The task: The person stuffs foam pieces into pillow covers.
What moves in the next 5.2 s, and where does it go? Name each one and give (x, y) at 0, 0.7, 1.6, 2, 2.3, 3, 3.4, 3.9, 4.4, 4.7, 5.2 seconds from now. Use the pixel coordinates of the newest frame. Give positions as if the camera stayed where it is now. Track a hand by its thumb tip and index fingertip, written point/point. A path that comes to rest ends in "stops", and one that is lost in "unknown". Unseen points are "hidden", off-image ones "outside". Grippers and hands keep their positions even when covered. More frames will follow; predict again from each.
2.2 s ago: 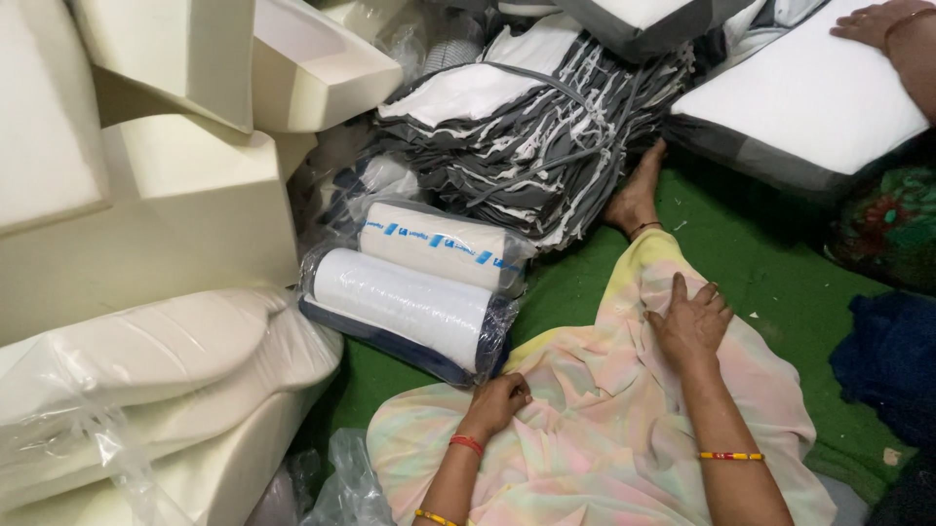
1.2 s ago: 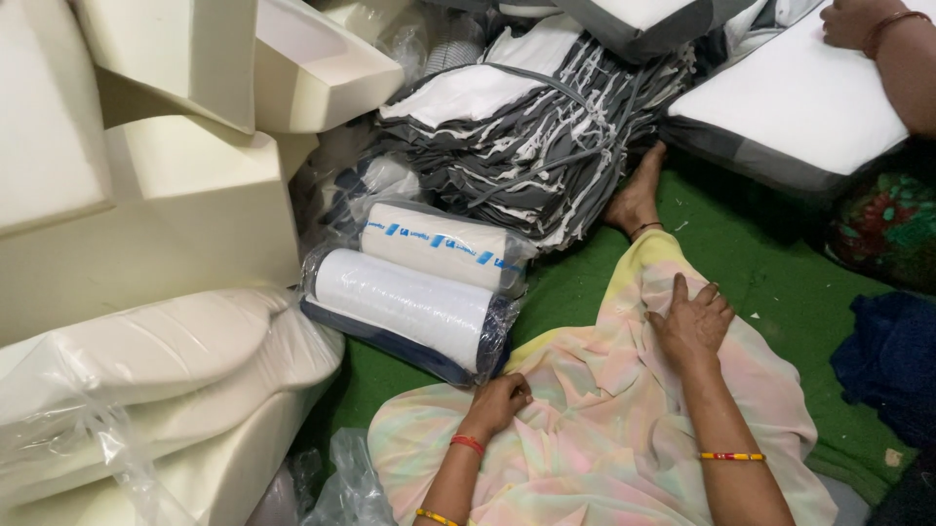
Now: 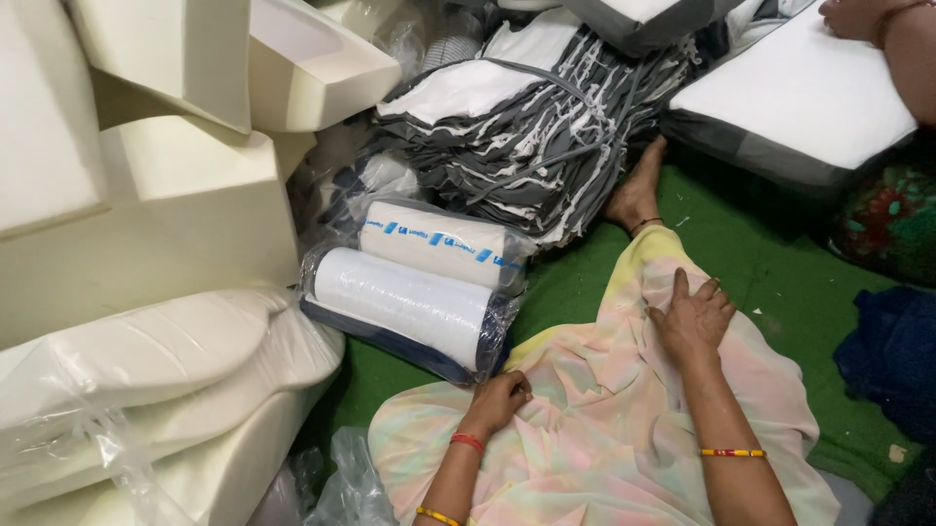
left hand: (530, 396)/(525, 391) (531, 400)/(526, 392) (402, 323)/(357, 336) (396, 324)/(376, 333) stops

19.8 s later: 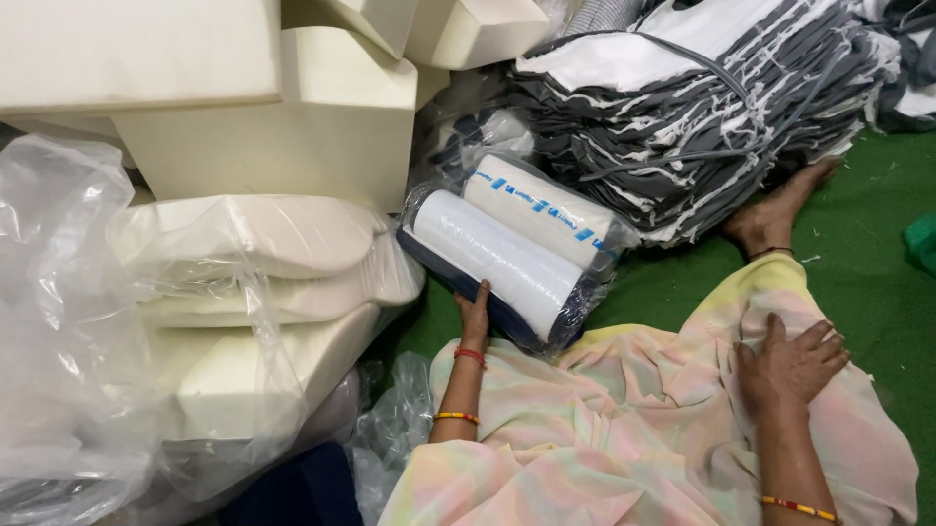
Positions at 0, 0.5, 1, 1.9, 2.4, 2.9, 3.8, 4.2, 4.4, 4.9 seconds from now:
right hand: (742, 342)/(776, 315) (741, 343)/(777, 315) (741, 347)/(775, 319) (742, 346)/(776, 318) (735, 330)/(768, 312) (849, 138)/(792, 131) (769, 315)/(818, 292) stops

